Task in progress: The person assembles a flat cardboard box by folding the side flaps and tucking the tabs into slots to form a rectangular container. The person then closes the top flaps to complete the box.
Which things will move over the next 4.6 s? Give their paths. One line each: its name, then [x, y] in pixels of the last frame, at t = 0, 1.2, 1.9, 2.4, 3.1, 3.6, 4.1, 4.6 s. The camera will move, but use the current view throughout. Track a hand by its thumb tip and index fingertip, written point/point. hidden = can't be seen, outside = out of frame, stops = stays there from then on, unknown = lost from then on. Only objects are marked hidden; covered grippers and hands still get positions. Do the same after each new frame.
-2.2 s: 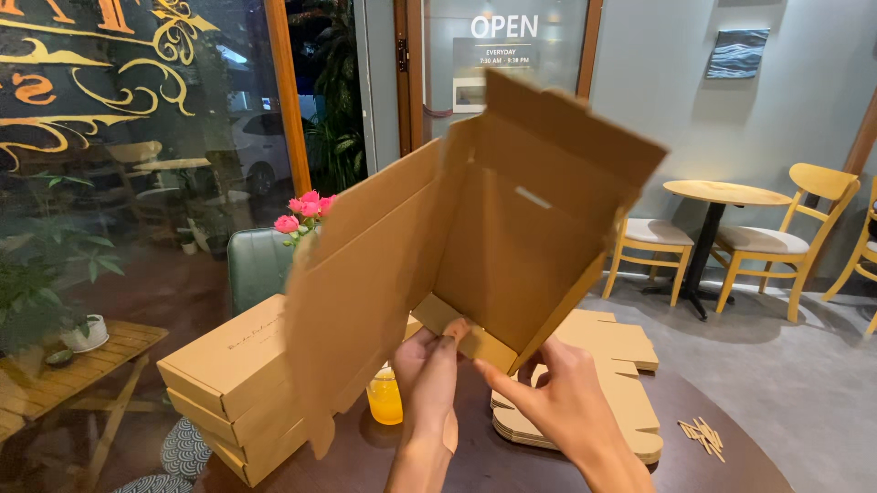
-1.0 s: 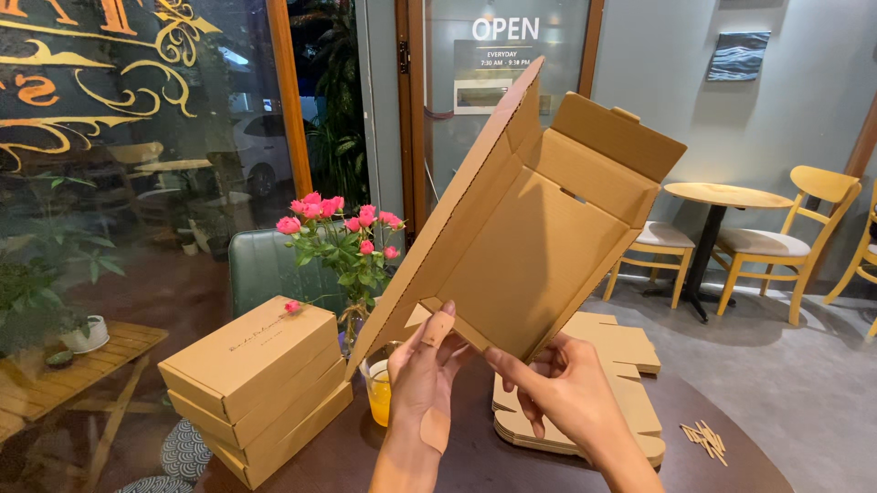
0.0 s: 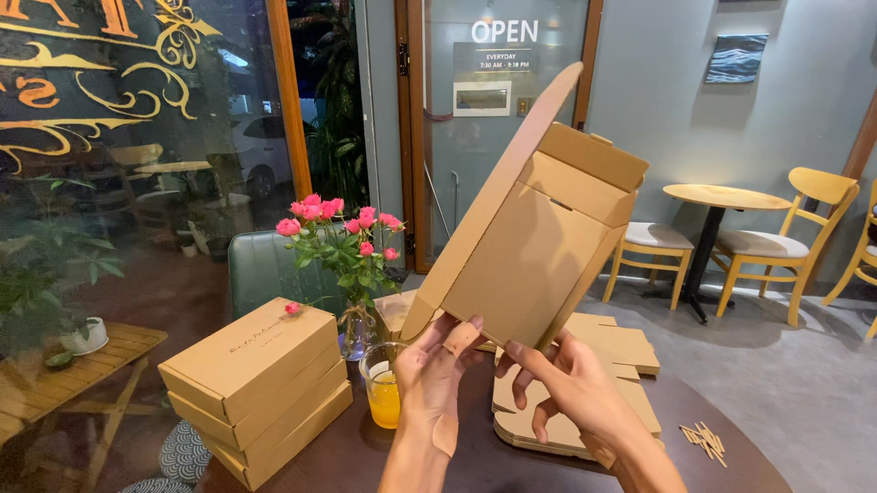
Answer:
brown cardboard mailer box: [523, 240] [517, 268] [515, 269] [568, 313] [542, 305] [544, 294] [554, 290] [576, 289]
left hand: [477, 323]/[469, 306] [532, 368]/[447, 296] [495, 355]/[448, 290] [428, 331]/[462, 301] [441, 311]/[420, 283] [484, 318]/[474, 273] [513, 371]/[486, 279] [532, 368]/[497, 281]
right hand: [504, 345]/[508, 347] [517, 341]/[509, 337] [532, 378]/[519, 335] unknown

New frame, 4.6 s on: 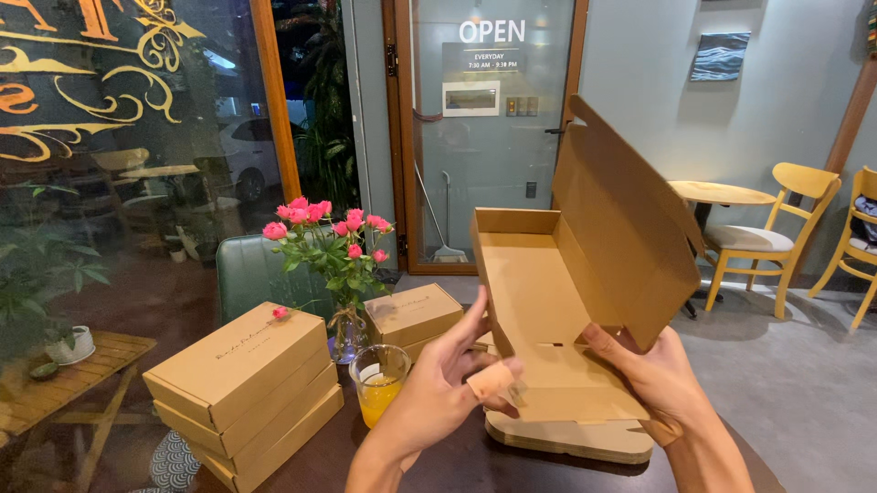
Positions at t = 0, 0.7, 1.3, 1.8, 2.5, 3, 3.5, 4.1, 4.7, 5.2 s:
brown cardboard mailer box: [565, 288] [543, 283] [543, 278] [557, 272] [558, 274] [554, 272] [553, 261] [534, 257] [545, 278] [514, 294]
left hand: [521, 368]/[486, 281] [506, 331]/[458, 278] [479, 329]/[491, 320] [485, 366]/[515, 308] [531, 367]/[512, 302] [516, 347]/[508, 314] [515, 340]/[501, 334] [518, 343]/[512, 351] [527, 358]/[440, 277] [527, 392]/[500, 312]
right hand: [585, 327]/[582, 312] [573, 315]/[565, 309] [568, 309]/[559, 304] [581, 306]/[576, 308] [591, 305]/[586, 313] [596, 309]/[589, 315] [606, 312]/[590, 294] [564, 318]/[542, 309] [575, 347]/[560, 332] [555, 382]/[543, 331]

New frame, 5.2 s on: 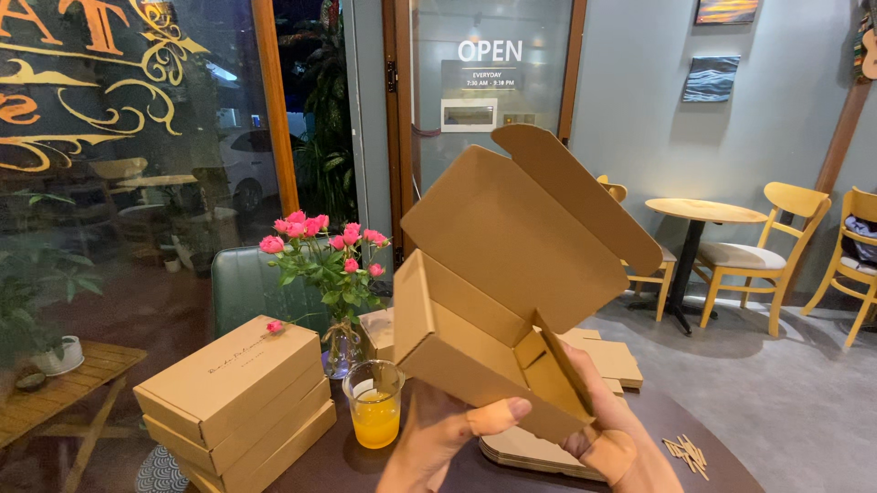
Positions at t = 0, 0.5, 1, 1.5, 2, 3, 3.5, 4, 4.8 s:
brown cardboard mailer box: [510, 308] [508, 318] [502, 320] [508, 319] [520, 322] [562, 312] [541, 309] [540, 312] [561, 317]
left hand: [522, 406]/[496, 326] [522, 438]/[507, 397] [550, 457]/[549, 393] [546, 459]/[541, 411] [545, 456]/[536, 418] [548, 411]/[533, 405] [545, 417]/[536, 418] [534, 421]/[537, 438] [550, 418]/[524, 427]
right hand: [550, 397]/[538, 345] [541, 368]/[532, 381] [523, 375]/[519, 383] [513, 382]/[517, 383] [519, 391]/[528, 391] [541, 359]/[539, 355] [547, 375]/[546, 377] [532, 370]/[545, 375] [532, 368]/[539, 366]

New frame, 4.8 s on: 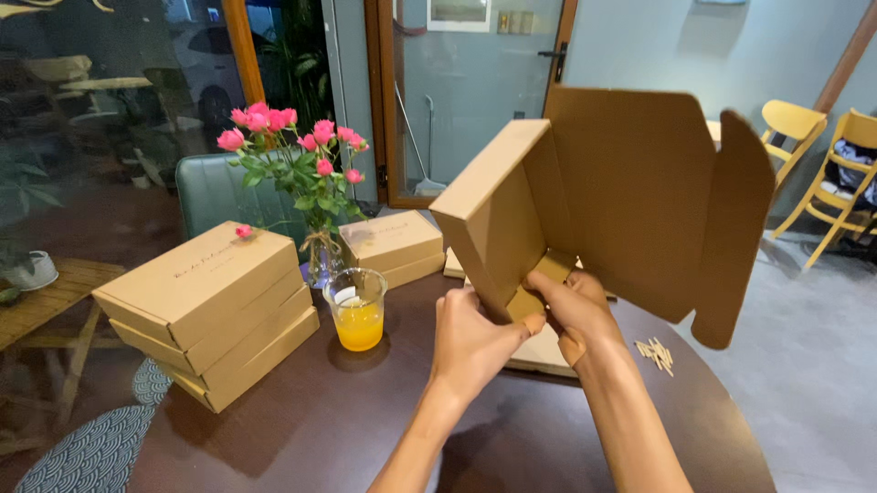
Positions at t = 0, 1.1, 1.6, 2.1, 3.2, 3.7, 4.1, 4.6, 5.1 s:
brown cardboard mailer box: [555, 219] [564, 223] [532, 201] [512, 199] [521, 230] [532, 249] [521, 244] [503, 220] [502, 213]
left hand: [538, 317]/[511, 326] [534, 318]/[510, 322] [526, 302]/[502, 315] [526, 298]/[514, 304] [500, 293]/[485, 267] [441, 314]/[431, 225] [447, 298]/[432, 227] [415, 260]/[408, 223] [413, 256]/[414, 225]
right hand: [520, 273]/[526, 272] [523, 279]/[522, 261] [547, 243]/[527, 246] [552, 239]/[538, 247] [568, 245]/[564, 262] [586, 246]/[573, 264] [594, 234]/[568, 260] [608, 262]/[589, 222] [606, 256]/[584, 220]

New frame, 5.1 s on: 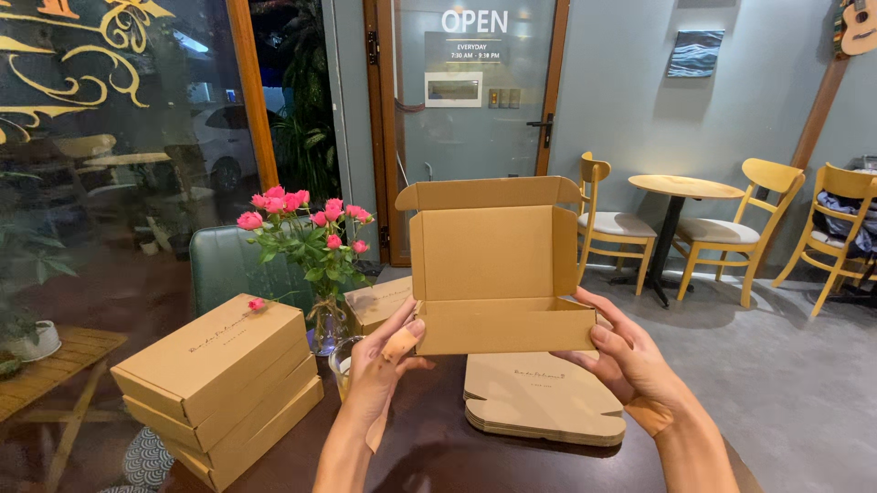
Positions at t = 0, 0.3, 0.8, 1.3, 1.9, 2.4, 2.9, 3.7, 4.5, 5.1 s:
brown cardboard mailer box: [496, 288] [497, 286] [504, 287] [509, 291] [510, 310] [510, 329] [500, 322] [497, 333] [490, 355] [495, 357]
left hand: [415, 331]/[416, 300] [416, 323]/[421, 292] [456, 340]/[430, 286] [463, 342]/[438, 302] [466, 353]/[436, 302] [465, 342]/[420, 336] [460, 329]/[429, 321] [445, 353]/[426, 313] [429, 341]/[398, 288] [423, 319]/[403, 285]
right hand: [593, 327]/[572, 292] [590, 318]/[567, 293] [598, 323]/[573, 295] [598, 328]/[579, 300] [594, 331]/[570, 295] [589, 321]/[578, 321] [562, 344]/[567, 303] [563, 338]/[563, 299] [614, 329]/[579, 314] [596, 337]/[564, 311]

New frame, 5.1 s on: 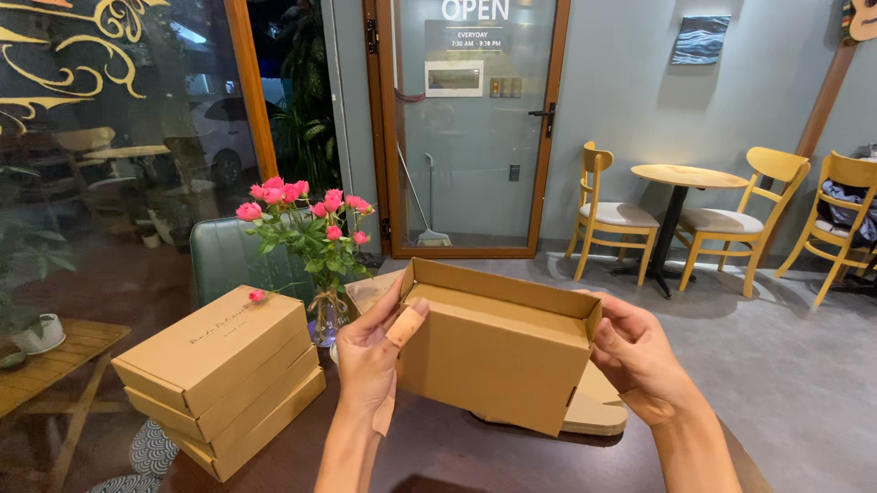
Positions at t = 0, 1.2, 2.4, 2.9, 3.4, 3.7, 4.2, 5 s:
brown cardboard mailer box: [496, 346] [494, 344] [499, 352] [501, 355] [498, 355] [498, 347] [516, 326] [528, 321]
left hand: [423, 309]/[403, 275] [426, 302]/[410, 261] [457, 313]/[427, 289] [458, 311]/[428, 295] [452, 308]/[443, 297] [455, 306]/[443, 283] [419, 297]/[438, 288] [447, 300]/[463, 303]
right hand: [599, 325]/[566, 300] [592, 315]/[565, 283] [563, 322]/[571, 292] [567, 322]/[579, 303] [560, 317]/[560, 292] [564, 310]/[562, 279] [582, 307]/[595, 253] [641, 285]/[602, 259]

